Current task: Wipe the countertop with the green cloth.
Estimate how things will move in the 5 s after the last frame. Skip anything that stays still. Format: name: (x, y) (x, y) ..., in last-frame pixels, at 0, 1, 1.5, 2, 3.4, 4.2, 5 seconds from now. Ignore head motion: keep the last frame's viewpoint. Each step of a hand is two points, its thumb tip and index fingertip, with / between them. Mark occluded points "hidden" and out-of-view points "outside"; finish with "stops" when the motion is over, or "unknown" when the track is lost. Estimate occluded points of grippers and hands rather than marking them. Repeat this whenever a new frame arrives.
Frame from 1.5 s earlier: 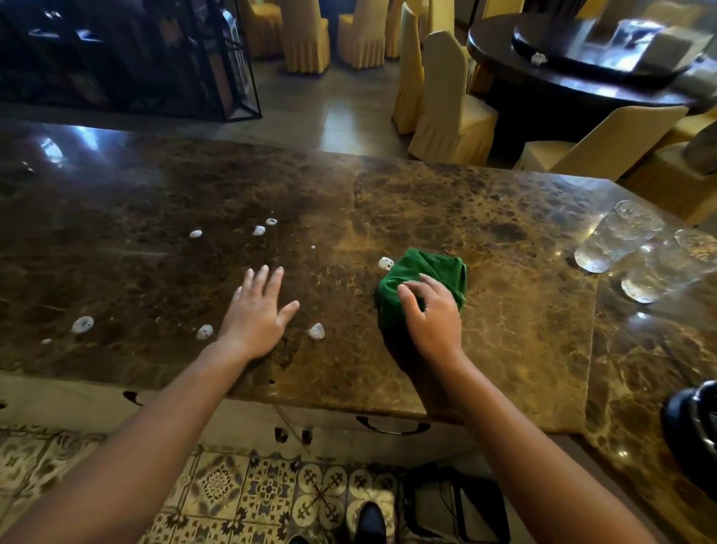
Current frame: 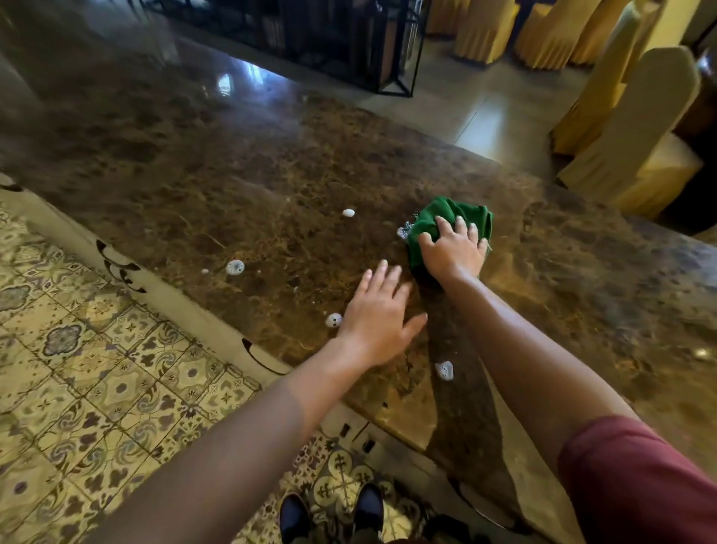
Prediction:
green cloth: (449, 233) (367, 199) (307, 199) (273, 211) (405, 326) (325, 296) (295, 323)
left hand: (423, 312)/(404, 278) (310, 295)/(302, 267) (277, 311)/(281, 293) (190, 245)/(184, 226) (246, 238)/(237, 219) (207, 226)/(199, 209) (190, 221)/(189, 205)
right hand: (426, 233)/(441, 219) (340, 203)/(355, 187) (276, 206)/(288, 190) (242, 220)/(251, 203) (363, 332)/(381, 307) (277, 312)/(327, 281) (276, 352)/(296, 327)

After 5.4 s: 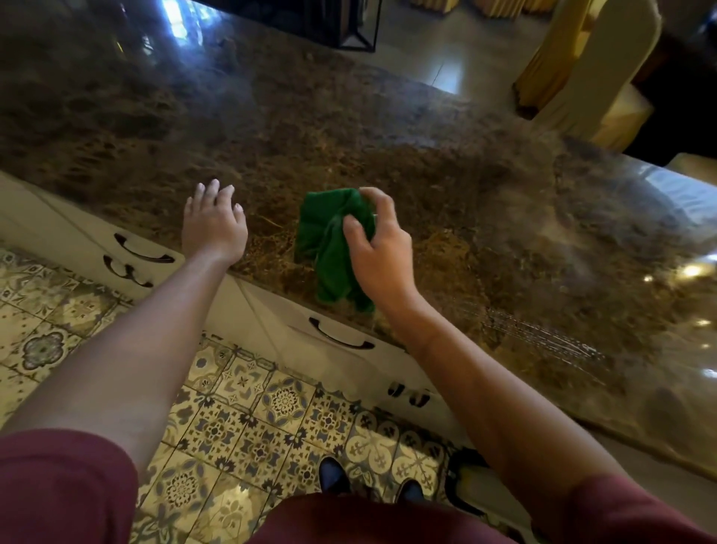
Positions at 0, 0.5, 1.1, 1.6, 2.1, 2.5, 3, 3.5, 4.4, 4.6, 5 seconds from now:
green cloth: (335, 241) (330, 258) (538, 323) (566, 361) (474, 336) (618, 373) (465, 349) (540, 334) (702, 386) outside outside
left hand: (236, 204)/(226, 186) (264, 206)/(246, 190) (318, 222)/(286, 200) (319, 224)/(285, 202) (321, 234)/(299, 211) (324, 235)/(301, 212) (327, 232)/(307, 214) (552, 284)/(545, 284) outside/(706, 312) (696, 393)/outside outside
right hand: (350, 217)/(362, 192) (312, 258)/(315, 237) (526, 321)/(535, 304) (562, 356)/(572, 348) (489, 307)/(480, 292) (620, 366)/(628, 360) (478, 315)/(472, 302) (569, 325)/(561, 280) outside outside outside

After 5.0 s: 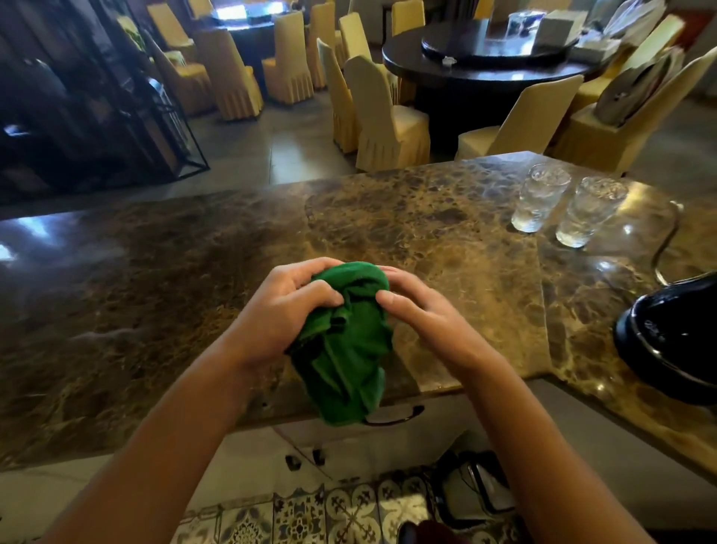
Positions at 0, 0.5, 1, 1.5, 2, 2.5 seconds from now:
green cloth: (343, 337) (375, 283) (423, 232) (441, 216) (434, 229) (426, 232)
left hand: (336, 299)/(363, 282) (314, 253)/(348, 247) (375, 191)/(384, 179) (403, 190)/(410, 182) (410, 201)/(412, 199) (424, 227)/(410, 207)
right hand: (377, 297)/(364, 279) (425, 277)/(423, 264) (462, 196)/(463, 194) (467, 191)/(467, 191) (457, 206)/(459, 206) (446, 222)/(456, 212)

